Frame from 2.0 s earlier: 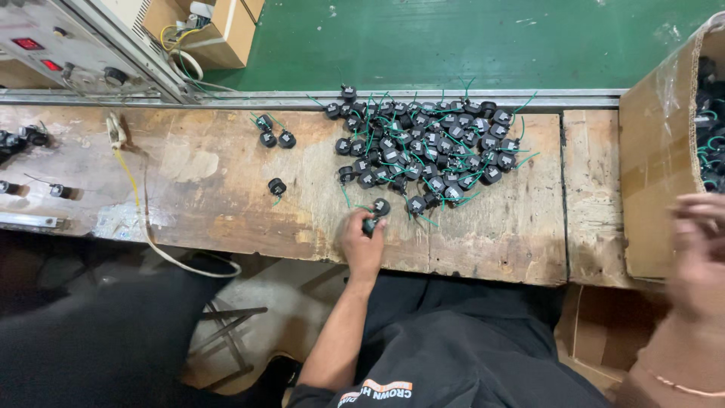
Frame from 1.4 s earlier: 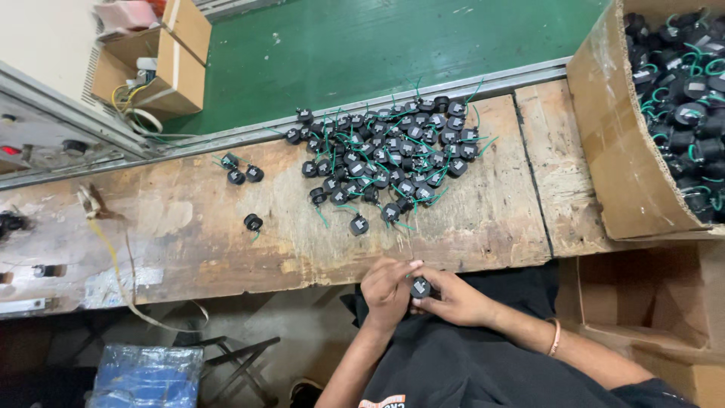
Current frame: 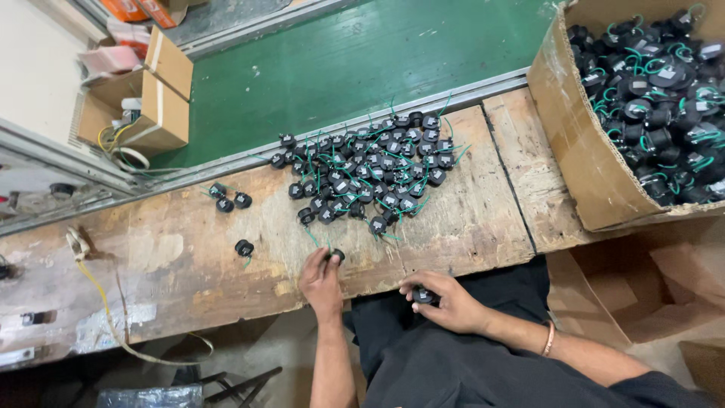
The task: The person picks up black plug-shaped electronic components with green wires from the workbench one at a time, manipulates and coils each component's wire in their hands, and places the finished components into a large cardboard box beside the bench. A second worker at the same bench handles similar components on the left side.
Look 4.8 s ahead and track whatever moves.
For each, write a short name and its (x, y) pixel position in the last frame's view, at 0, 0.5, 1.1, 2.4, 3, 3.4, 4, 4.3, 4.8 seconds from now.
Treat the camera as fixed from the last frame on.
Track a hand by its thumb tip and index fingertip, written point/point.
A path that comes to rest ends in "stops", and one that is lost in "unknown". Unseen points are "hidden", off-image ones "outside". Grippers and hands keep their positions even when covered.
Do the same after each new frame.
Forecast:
black component with green wire: (424, 296) (432, 296) (437, 305) hidden hidden hidden hidden hidden hidden
black component with green wire: (335, 256) (406, 290) (406, 299) (434, 279) (429, 286) hidden hidden hidden hidden
black component with green wire: (326, 215) (326, 215) (326, 215) (324, 251) (375, 276) (413, 296) (430, 302) (436, 298) (435, 292)
black component with green wire: hidden hidden hidden (364, 207) (364, 207) (364, 207) (340, 224) (344, 238) (418, 287)
left hand: (343, 257)/(332, 245) (426, 283)/(416, 268) (426, 304)/(414, 293) (337, 235)/(330, 233) (421, 270)/(426, 261) (412, 283)/(397, 279) (348, 231)/(332, 218) (354, 235)/(337, 217) (417, 271)/(416, 265)
right hand: (416, 307)/(402, 282) (417, 307)/(405, 275) (422, 320)/(419, 300) (430, 296)/(420, 254) (421, 301)/(413, 274) (411, 309)/(409, 283) (408, 319)/(413, 308) (415, 315)/(418, 304) (414, 302)/(410, 271)

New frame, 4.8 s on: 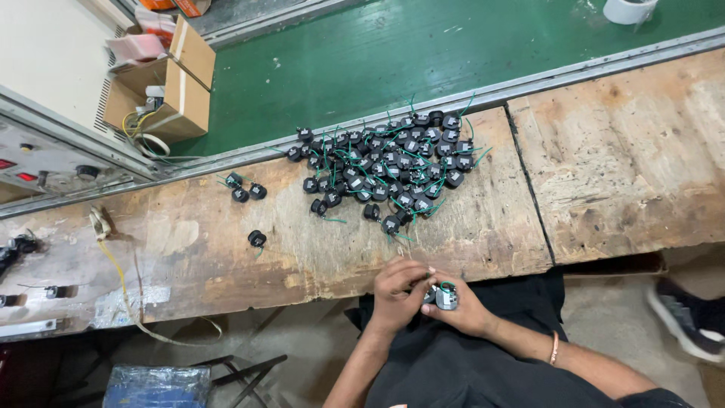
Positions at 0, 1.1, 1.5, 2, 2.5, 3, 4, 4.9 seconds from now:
black component with green wire: (446, 298) (443, 290) (463, 287) (459, 284) (472, 283) (473, 292) (457, 281) (461, 299)
black component with green wire: (429, 295) (432, 279) (449, 274) (446, 268) (455, 274) (455, 282) (448, 262) (451, 281)
black component with green wire: (372, 212) (346, 234) (337, 241) (432, 296) (444, 294) (440, 298) (427, 265) (426, 280)
black component with green wire: (391, 224) (374, 231) (367, 237) (367, 237) (367, 237) (367, 237) (360, 289) (425, 306)
left hand: (430, 279)/(428, 273) (382, 238)/(366, 223) (341, 243)/(326, 231) (436, 287)/(432, 275) (436, 296)/(431, 291) (364, 254)/(365, 243) (365, 288)/(360, 281) (418, 297)/(402, 294)
right hand: (424, 308)/(422, 276) (434, 292)/(422, 270) (449, 287)/(441, 263) (443, 282)/(437, 259) (456, 288)/(438, 275) (454, 302)/(442, 278) (445, 284)/(439, 253) (441, 307)/(438, 273)

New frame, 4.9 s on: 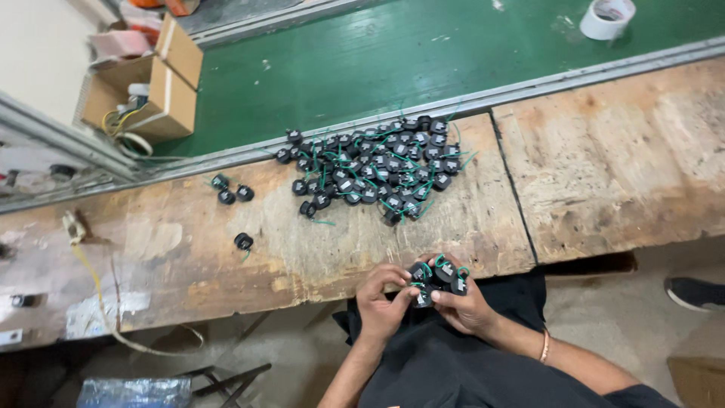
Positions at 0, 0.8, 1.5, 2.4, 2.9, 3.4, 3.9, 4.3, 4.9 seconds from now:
black component with green wire: (458, 284) (462, 302) (446, 303) (452, 296) (453, 297) (451, 307) (448, 352) (470, 363) (695, 185)
black component with green wire: (445, 271) (445, 288) (429, 282) (431, 278) (432, 275) (427, 288) (420, 332) (437, 339) (663, 154)
black component with green wire: (420, 272) (424, 302) hidden hidden hidden hidden hidden hidden hidden
black component with green wire: (420, 296) (431, 324) (412, 313) hidden hidden hidden hidden hidden hidden
black component with green wire: (307, 210) (318, 239) (297, 282) (405, 303) (407, 312) (409, 321) (404, 364) (417, 377) (632, 191)
left hand: (413, 287)/(398, 284) (335, 232)/(323, 225) (301, 277)/(303, 270) (432, 298)/(424, 295) (430, 301)/(437, 300) (350, 269)/(344, 261) (342, 279)/(335, 270) (340, 277)/(334, 269) (342, 271)/(336, 262)
right hand: (436, 295)/(432, 264) (444, 312)/(430, 278) (429, 311)/(421, 267) (435, 307)/(425, 267) (435, 314)/(428, 264) (427, 323)/(421, 277) (422, 377)/(408, 317) (444, 394)/(425, 320) (631, 211)/(653, 148)

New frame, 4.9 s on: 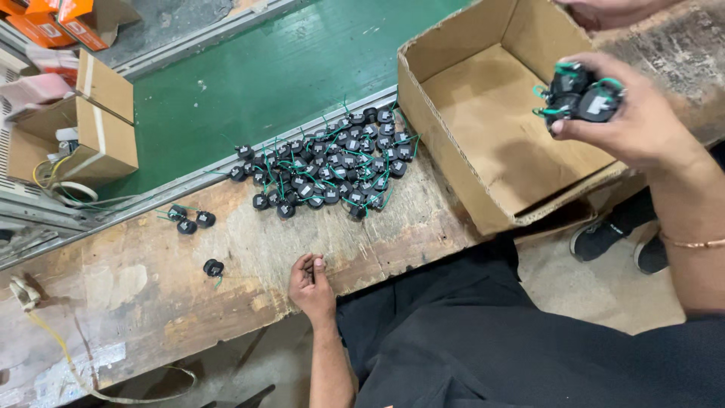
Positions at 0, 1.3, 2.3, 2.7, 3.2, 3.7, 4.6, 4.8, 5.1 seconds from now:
black component with green wire: (356, 212) (362, 206) (408, 253) (403, 267) (413, 264) hidden hidden hidden hidden
black component with green wire: hidden hidden (347, 170) (347, 170) (339, 195) (410, 260) (411, 247) (409, 264) (409, 258)
large open cardboard box: (515, 113) (549, 93) (499, 104) stops
left hand: (317, 257)/(310, 250) (372, 217)/(358, 196) (390, 241)/(388, 231) (393, 248)/(382, 243) (330, 195)/(329, 187) (396, 257)/(396, 251) (410, 246)/(399, 241) (410, 253)/(398, 251) (259, 247)/(250, 245)
right hand: (554, 138)/(560, 78) (522, 186)/(501, 171) (405, 258)/(397, 241) (404, 272)/(396, 243) (403, 266)/(389, 249) (407, 277)/(399, 263) (407, 263)/(399, 246) (404, 276)/(399, 260) (399, 272)/(398, 255)

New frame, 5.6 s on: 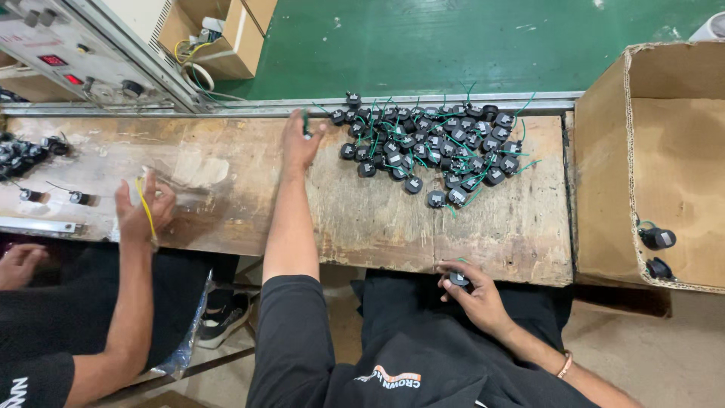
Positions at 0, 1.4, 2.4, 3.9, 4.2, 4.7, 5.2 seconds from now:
black component with green wire: (459, 279) (453, 270) (481, 298) hidden hidden hidden hidden
black component with green wire: hidden (350, 183) (332, 238) (458, 306) (480, 302) (474, 302) (480, 292)
black component with green wire: hidden hidden (374, 212) (374, 212) (374, 212) (368, 214) (460, 283)
left hand: (337, 113)/(309, 88) (353, 188)/(350, 176) (340, 236)/(329, 228) (458, 300)/(445, 294) (376, 243)/(370, 230) (370, 229)/(366, 217) (441, 266)/(448, 260)
right hand: (442, 281)/(436, 263) (439, 273)/(437, 272) (462, 301)/(462, 301) (448, 321)/(450, 301) (449, 314)/(466, 305) (447, 312)/(463, 305) (456, 302)/(451, 276)

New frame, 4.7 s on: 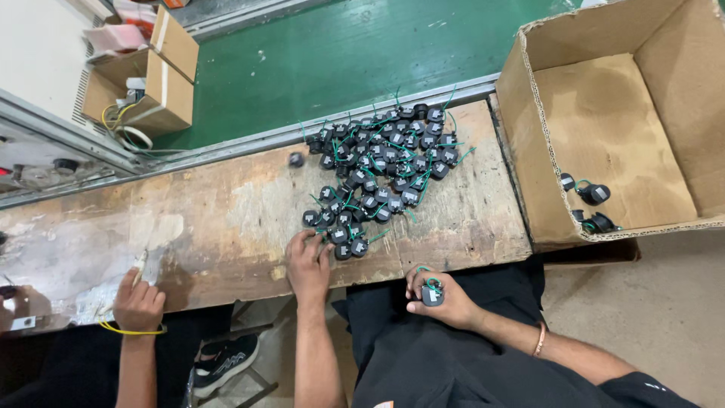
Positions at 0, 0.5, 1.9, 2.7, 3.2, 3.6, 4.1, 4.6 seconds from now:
black component with green wire: (432, 295) (434, 284) (451, 265) (447, 279) (689, 202) hidden hidden hidden
black component with green wire: (318, 235) (410, 282) (432, 258) (428, 273) (660, 173) hidden hidden hidden
black component with green wire: (342, 252) (342, 252) (337, 260) (415, 290) (633, 179) hidden hidden hidden
black component with green wire: hidden hidden (340, 238) (340, 238) (340, 238) (334, 237) (343, 252) (416, 280)
left hand: (325, 248)/(318, 238) (390, 270)/(393, 263) (337, 266)/(334, 255) (408, 284)/(394, 280) (360, 262)/(347, 245) (346, 249)/(329, 234) (341, 249)/(324, 244) (411, 281)/(401, 275)
right hand: (409, 311)/(423, 300) (413, 300)/(406, 276) (429, 272)/(424, 252) (423, 291)/(417, 270) (624, 198)/(646, 177) (602, 179)/(627, 161) (415, 291)/(406, 252) (410, 296)/(406, 279)

